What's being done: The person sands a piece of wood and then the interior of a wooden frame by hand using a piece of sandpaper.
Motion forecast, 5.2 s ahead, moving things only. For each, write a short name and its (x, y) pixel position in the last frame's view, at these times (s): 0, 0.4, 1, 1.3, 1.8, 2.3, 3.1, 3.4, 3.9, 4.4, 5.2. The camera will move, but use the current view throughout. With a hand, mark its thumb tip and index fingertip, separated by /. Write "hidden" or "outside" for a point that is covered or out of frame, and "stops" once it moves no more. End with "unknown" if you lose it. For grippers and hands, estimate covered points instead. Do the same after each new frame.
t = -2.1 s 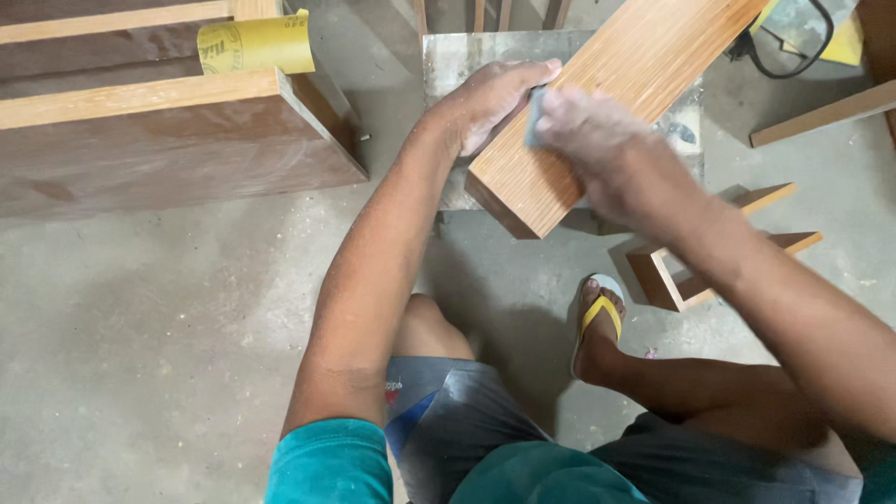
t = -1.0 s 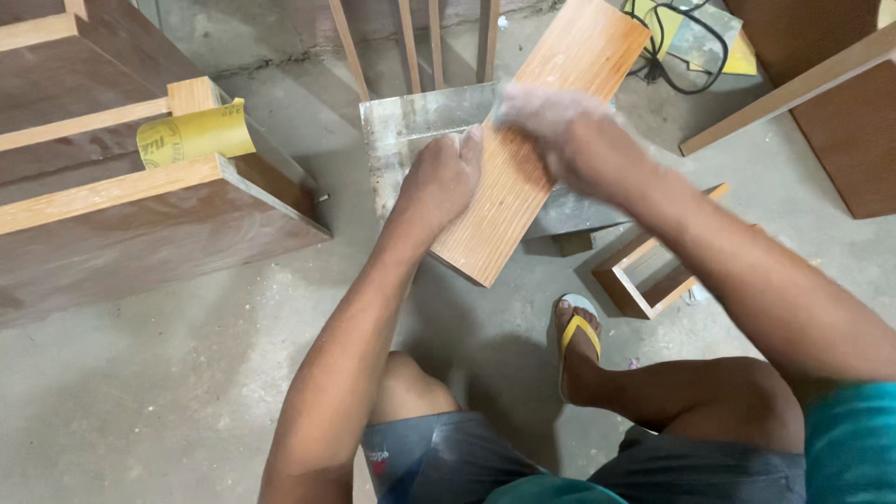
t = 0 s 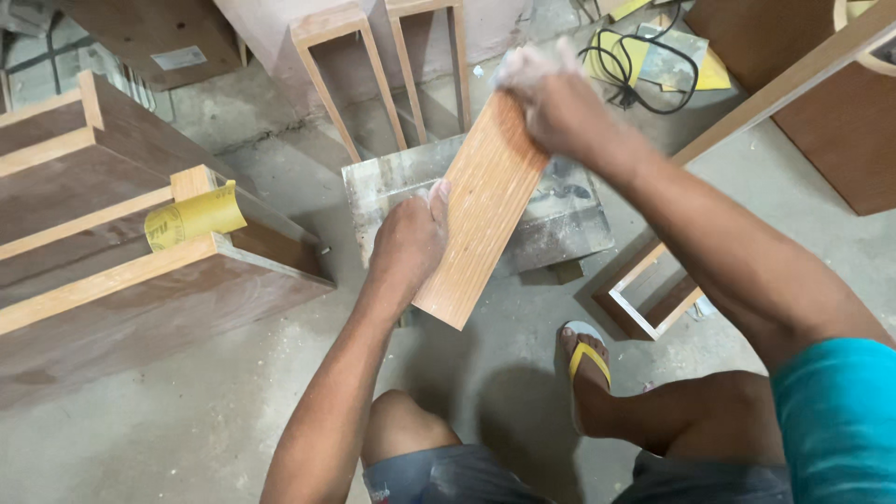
U-shaped wooden frame: (490, 189) (498, 180) (498, 182) (500, 179) (503, 184) (507, 175) (505, 164) (496, 177) (493, 192) stops
small gray sandpaper piece: (505, 70) (552, 99) (538, 93) (537, 97) (585, 83) (566, 72) (560, 65) (488, 210) (457, 307) (475, 265) (528, 120)
right hand: (514, 110)/(495, 98) (588, 145)/(543, 124) (552, 118)/(552, 133) (561, 129)/(539, 127) (624, 117)/(579, 103) (579, 112)/(555, 102) (593, 107)/(560, 88) (517, 263)/(483, 245) (530, 309)/(465, 309) (547, 285)/(484, 276) (548, 162)/(521, 151)

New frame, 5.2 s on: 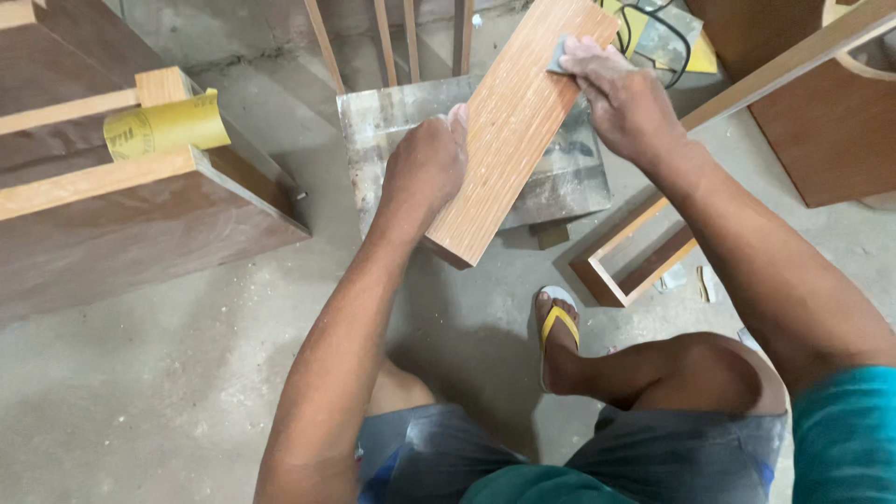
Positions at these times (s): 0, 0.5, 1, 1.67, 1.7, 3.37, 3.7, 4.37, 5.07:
U-shaped wooden frame: (518, 129) (514, 117) (523, 118) (523, 123) (522, 121) (525, 140) (505, 163) (515, 158) (508, 166)
small gray sandpaper piece: (560, 57) (516, 13) hidden hidden hidden (483, 180) hidden hidden hidden
left hand: (461, 116)/(453, 169) (463, 114)/(447, 180) (449, 126)/(443, 166) (406, 185)/(430, 194) (406, 185)/(429, 195) (445, 178)/(467, 194) (419, 194)/(445, 193) stops
right hand: (574, 106)/(548, 91) (564, 35)/(527, 25) (677, 121)/(652, 85) (471, 216)/(461, 205) (469, 213)/(460, 202) (481, 198)/(490, 207) (531, 198)/(527, 210) unknown

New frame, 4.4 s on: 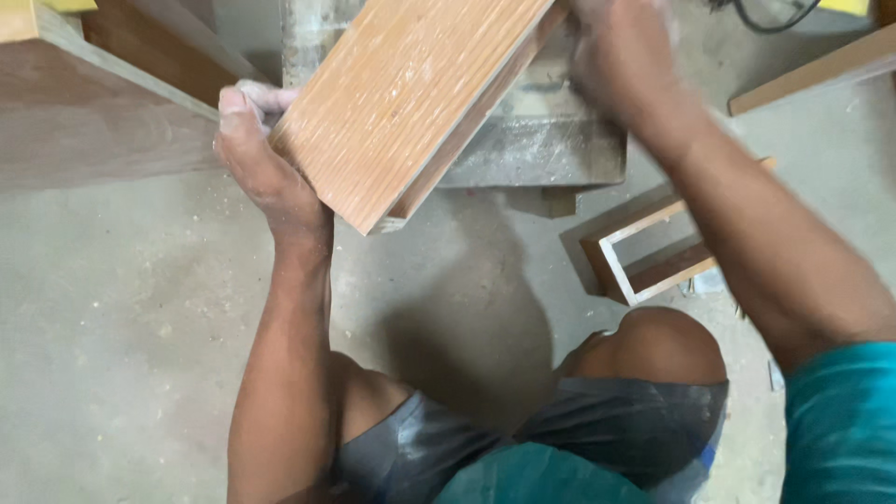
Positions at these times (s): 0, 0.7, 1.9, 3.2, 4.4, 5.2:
U-shaped wooden frame: (434, 77) (424, 90) (429, 110) (440, 72) (472, 46) outside
left hand: (227, 105)/(307, 118) (233, 108)/(316, 119) (303, 113)/(351, 142) (252, 99)/(323, 112) (321, 70)/(328, 109) unknown

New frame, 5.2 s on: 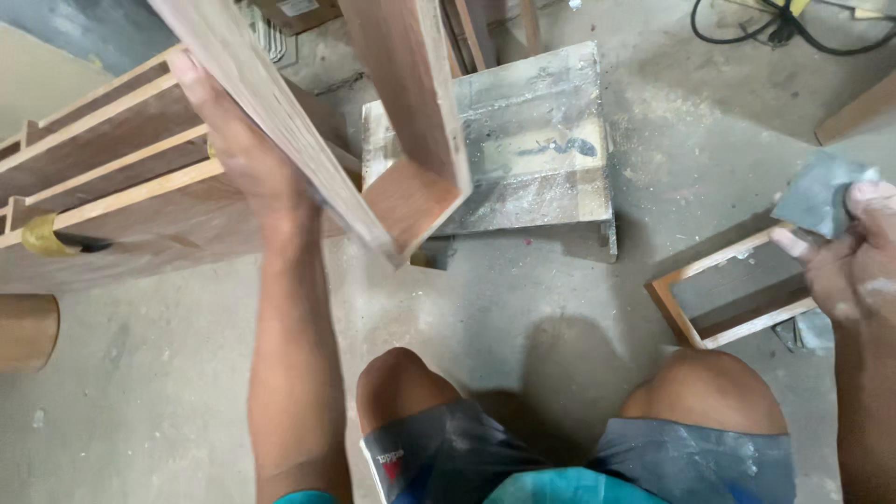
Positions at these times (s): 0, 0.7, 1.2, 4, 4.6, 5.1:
U-shaped wooden frame: (357, 105) (398, 129) (389, 125) (404, 142) (401, 132) (399, 119)
small gray sandpaper piece: (823, 193) (458, 179) hidden (504, 214) (499, 205) (494, 198)
left hand: (194, 79)/(283, 79) (306, 169)/(354, 135) (311, 166)/(362, 156) (322, 173)/(355, 160) (315, 174)/(359, 169) (330, 174)/(363, 145)
right hand: (851, 199)/(819, 176) (480, 202)/(458, 192) (466, 201)/(448, 177) (548, 241)/(503, 236) (475, 208)/(443, 188) (527, 253)/(487, 236)

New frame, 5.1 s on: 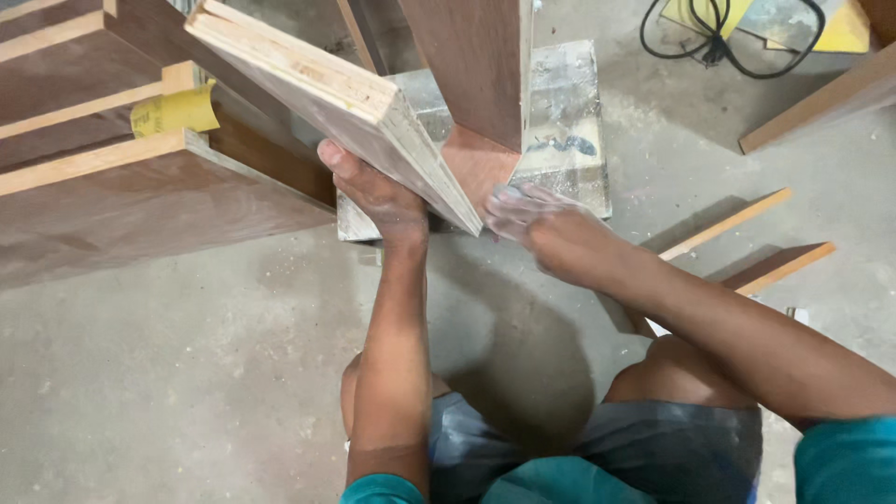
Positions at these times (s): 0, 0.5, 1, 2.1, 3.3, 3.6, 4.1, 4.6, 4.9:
U-shaped wooden frame: (420, 105) (444, 62) (455, 240) (466, 103) (427, 106) (440, 115) (465, 79) (441, 107) (446, 114)
small gray sandpaper piece: (504, 197) (651, 256) (619, 229) (757, 232) (524, 95) (474, 142) (664, 1) outside (551, 18)
left hand: (339, 163)/(372, 132) (322, 127)/(343, 133) (479, 348)/(421, 288) (421, 76)/(406, 90) (422, 201)/(391, 190) (419, 201)/(391, 188) (427, 191)/(394, 181) (543, 127)/(520, 133) (547, 136)/(522, 132)
right hand: (538, 255)/(494, 237) (678, 250)/(643, 245) (627, 206)/(569, 219) (770, 238)/(773, 187) (566, 158)/(509, 119) (523, 186)/(478, 140) (672, 62)/(648, 36) (558, 38)/(542, 16) (585, 36)/(550, 22)

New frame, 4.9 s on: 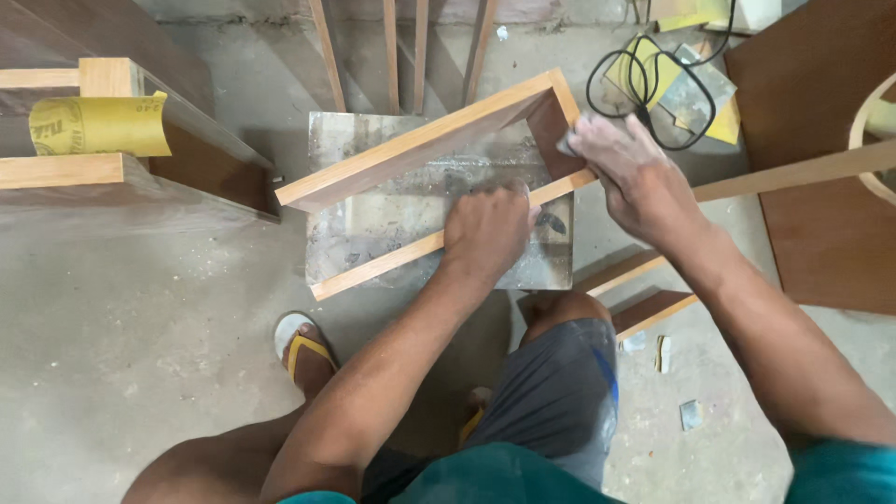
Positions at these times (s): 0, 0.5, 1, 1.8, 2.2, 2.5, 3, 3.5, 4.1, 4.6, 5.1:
U-shaped wooden frame: (441, 182) (444, 189) (442, 188) (445, 184) (446, 188) (445, 182) (477, 179) (448, 195) (438, 187) (431, 195) (429, 200)
small gray sandpaper piece: (568, 141) (560, 85) (588, 152) (585, 158) (590, 160) (570, 118) (557, 194) (591, 96) (580, 135) (616, 116) (473, 116)
left hand: (536, 223)/(513, 213) (532, 228)/(512, 213) (534, 225)/(510, 214) (538, 224)/(512, 215) (536, 225)/(511, 215) (539, 221)/(510, 216) (488, 257)/(446, 236) (469, 258)/(434, 239) (471, 253)/(437, 247) (468, 260)/(434, 245) (316, 225)/(282, 182)
right hand: (595, 166)/(568, 146) (577, 129)/(549, 114) (634, 172)/(578, 164) (624, 173)/(584, 148) (602, 171)/(583, 146) (585, 155)/(566, 133) (595, 226)/(566, 205) (582, 111)/(611, 109) (564, 159)/(594, 151) (591, 142)/(603, 140) (496, 156)/(479, 125)

